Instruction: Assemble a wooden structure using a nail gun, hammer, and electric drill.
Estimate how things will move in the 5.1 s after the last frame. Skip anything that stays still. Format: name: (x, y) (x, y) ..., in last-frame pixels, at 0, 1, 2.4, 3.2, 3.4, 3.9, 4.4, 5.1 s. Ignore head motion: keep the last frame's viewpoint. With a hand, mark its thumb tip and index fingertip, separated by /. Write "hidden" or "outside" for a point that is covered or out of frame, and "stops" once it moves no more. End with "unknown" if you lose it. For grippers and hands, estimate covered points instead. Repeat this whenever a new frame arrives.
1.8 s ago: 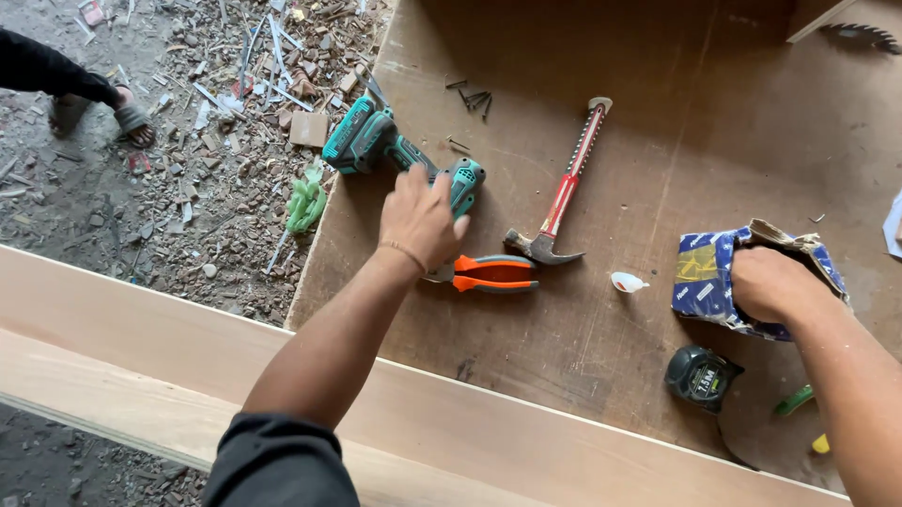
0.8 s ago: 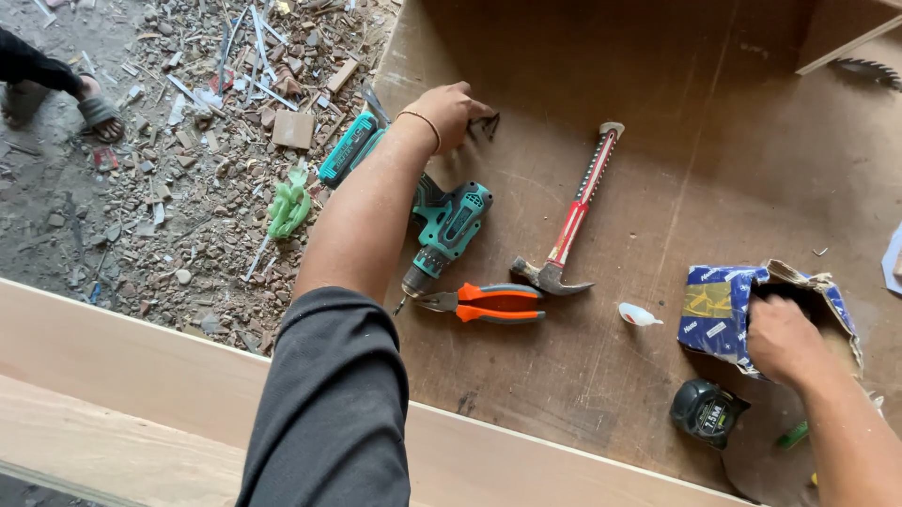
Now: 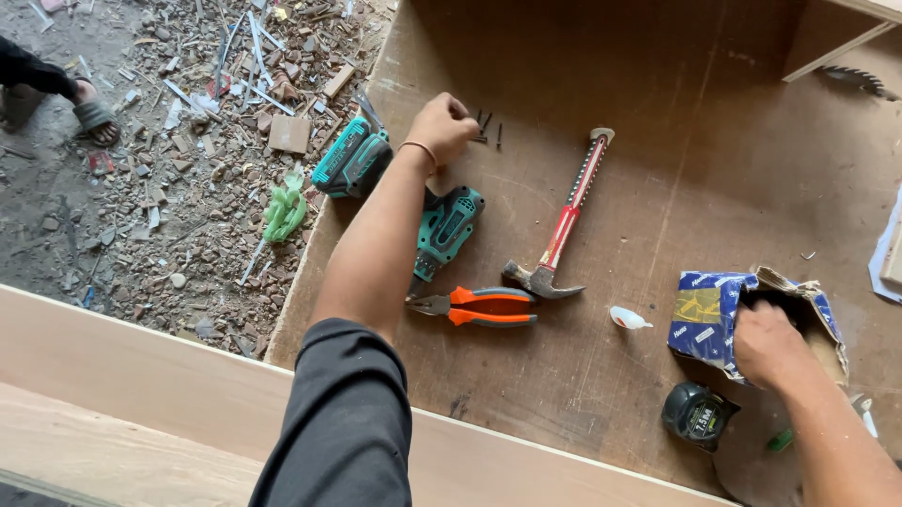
bunch of black screws: (482, 130) (480, 142) (499, 141) (689, 400) (735, 410) (767, 442) (733, 414) (612, 445)
left hand: (469, 129)/(461, 114) (481, 127)/(471, 126) (491, 140)/(486, 132) (658, 329)/(690, 331) (700, 366)/(704, 347) (739, 371)/(743, 361) (695, 327)/(721, 331) (620, 374)/(636, 367)
right hand: (750, 336)/(741, 325) (740, 346)/(742, 343) (780, 352)/(779, 340) (755, 379)/(749, 361) (722, 379)/(710, 362) (748, 405)/(734, 379) (708, 426)/(707, 391) (737, 366)/(759, 351)

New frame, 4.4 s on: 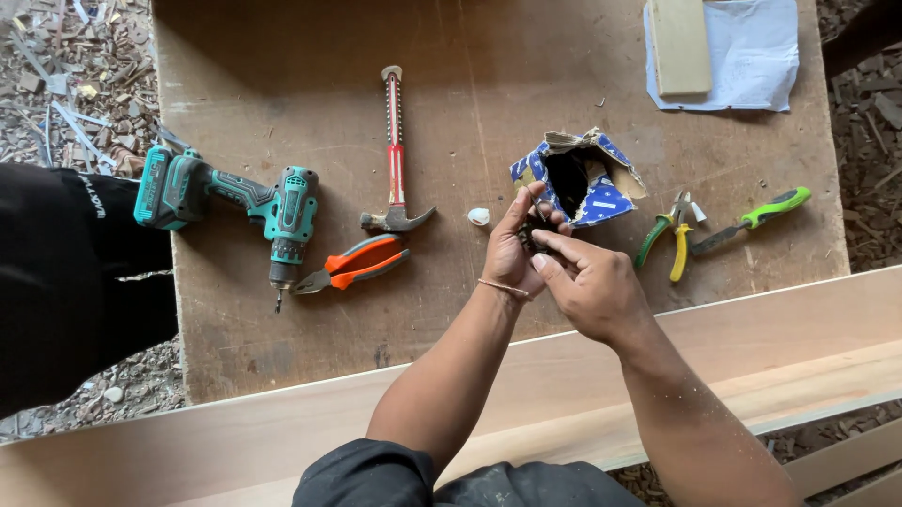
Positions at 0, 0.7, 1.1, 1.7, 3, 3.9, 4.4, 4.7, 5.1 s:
teal cordless drill: (237, 190) (237, 190) (237, 190) (237, 190) (309, 217) hidden hidden (889, 392) (781, 265)
bunch of black screws: (534, 234) (492, 300) (391, 336) (291, 420) hidden hidden outside outside outside
left hand: (520, 191)/(541, 185) (492, 258)/(504, 248) (384, 313)/(385, 310) (256, 417)/(252, 409) unknown
right hand: (544, 257)/(538, 233) (562, 206)/(577, 187) (389, 350)/(383, 305) (281, 474)/(264, 429) (319, 206)/(280, 218) unknown

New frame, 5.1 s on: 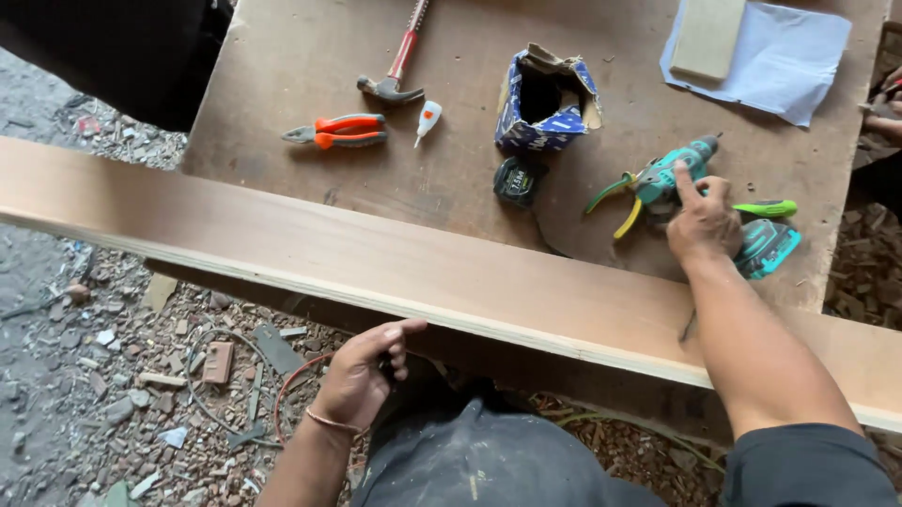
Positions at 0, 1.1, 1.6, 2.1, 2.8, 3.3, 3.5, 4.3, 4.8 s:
small white glue bottle: (428, 117) (428, 117) hidden hidden (396, 126) (405, 132) (395, 118) (467, 143) (459, 144)
white glue nozzle cap: hidden hidden hidden hidden (469, 110) (497, 141) (496, 169) (508, 137) (491, 132)
left hand: (399, 333)/(423, 326) (351, 376)/(363, 371) (262, 398)/(275, 393) (262, 375)/(276, 371) (272, 381)/(291, 374) (245, 302)/(269, 297) (373, 185)/(381, 184) (461, 150)/(465, 140) (459, 154)/(466, 145)
right hand: (685, 215)/(675, 170) (565, 148)/(562, 142) unknown

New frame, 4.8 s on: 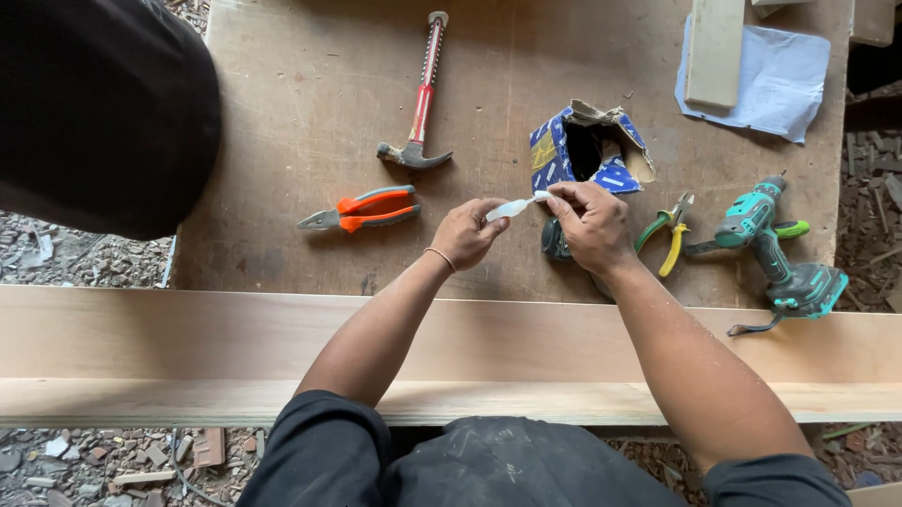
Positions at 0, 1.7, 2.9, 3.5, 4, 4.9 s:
long plywood structure: (500, 359) (500, 359) (500, 359) (449, 346) (396, 427) (441, 307)
small white glue bottle: (506, 210) (506, 212) (498, 180) stops
white glue nozzle cap: (541, 196) (532, 204) (507, 171) stops
left hand: (507, 220)/(508, 206) (499, 220)/(501, 201) (403, 376)/(423, 367) (342, 411)/(362, 414) (239, 503)/(286, 473) (215, 370)/(245, 384)
right hand: (553, 197)/(552, 189) (533, 195)/(532, 199) unknown

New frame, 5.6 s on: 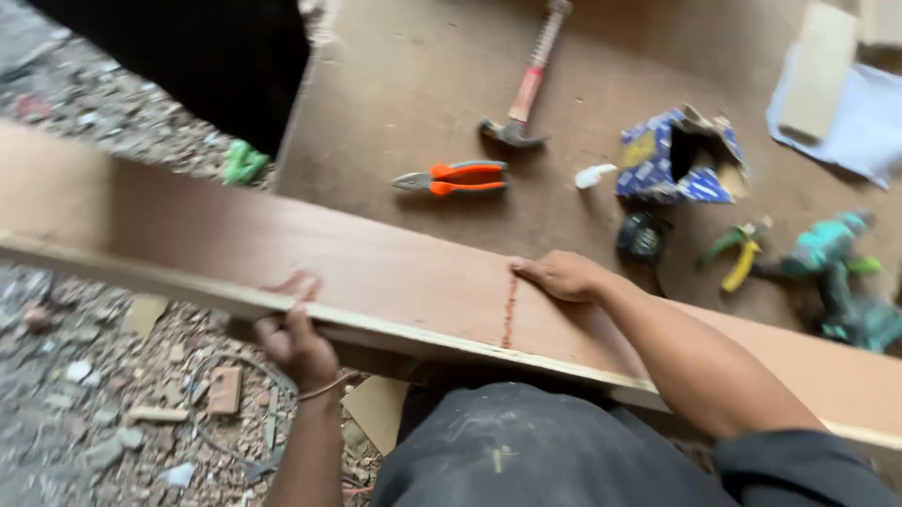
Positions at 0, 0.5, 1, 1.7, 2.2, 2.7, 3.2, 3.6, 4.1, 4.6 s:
teal cordless drill: (834, 282) (834, 282) (834, 282) (855, 286) outside outside outside outside outside outside
bunch of black screws: hidden hidden hidden (579, 464) (747, 466) (753, 422) (785, 474) (780, 485) (791, 460) (796, 455)
long plywood structure: (507, 310) (501, 334) (479, 328) (561, 341) stops
single dark screw: hidden hidden hidden hidden hidden hidden hidden (791, 482) (805, 447) (809, 444)
left hand: (300, 303)/(294, 289) (283, 299)/(282, 299) (283, 287)/(292, 291) (576, 429)/(586, 422) (760, 440)/(761, 430) (775, 395)/(781, 411) (816, 449)/(807, 480) (806, 463)/(796, 486) (798, 441)/(811, 454) (803, 434)/(816, 450)
right hand: (510, 264)/(531, 289) (500, 284)/(524, 283) (671, 279)/(695, 261) (817, 292)/(852, 251) outside unknown

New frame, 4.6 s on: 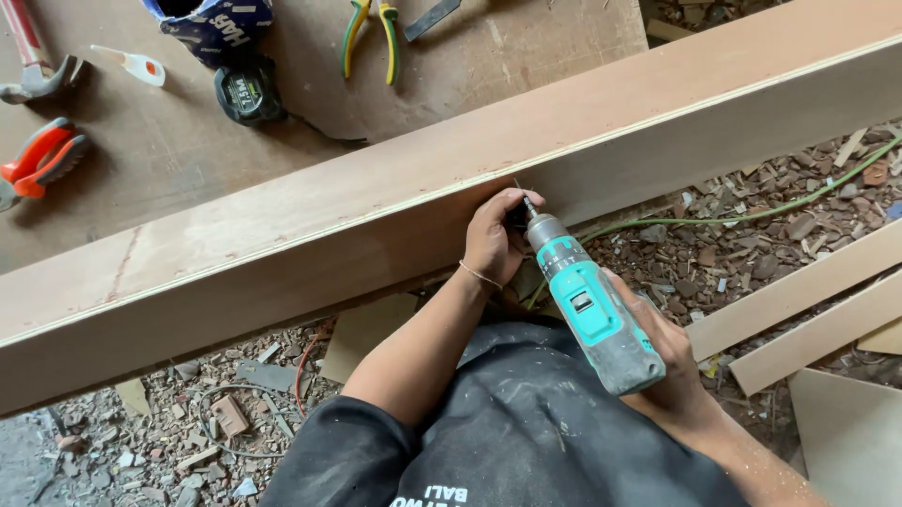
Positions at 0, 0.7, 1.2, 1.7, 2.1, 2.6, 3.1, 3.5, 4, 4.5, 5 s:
teal cordless drill: (592, 313) (581, 285) (611, 302) (594, 303) (579, 290) (572, 288) (557, 285) (560, 279) (568, 263) (573, 258) (563, 244)
bunch of black screws: (516, 218) hidden hidden (504, 231) (506, 227) (497, 239) (507, 299) (495, 265) (479, 216) (459, 160) (452, 142)
single dark screw: (524, 197) (516, 182) (523, 196) (518, 192) (518, 192) (512, 182) (512, 179) (512, 178) (517, 172) (521, 171) (513, 162)
left hand: (514, 191)/(533, 200) (493, 266)/(512, 259) (497, 318)/(507, 321) (514, 193)/(535, 206) (514, 190)/(535, 200) (501, 205)/(530, 207) (506, 308)/(530, 296) (512, 288)/(525, 287) (464, 213)/(480, 211) (471, 135)/(477, 131) (477, 137)/(481, 134)
right hand: (601, 348)/(608, 278) (589, 330)/(593, 268) (604, 328)/(603, 301) (592, 334)/(603, 287) (587, 332)/(602, 264) (586, 320)/(594, 253) (582, 315)/(582, 251) (580, 317)/(583, 249) (575, 307)/(584, 238) (578, 299)/(585, 232) (576, 292)/(584, 221)

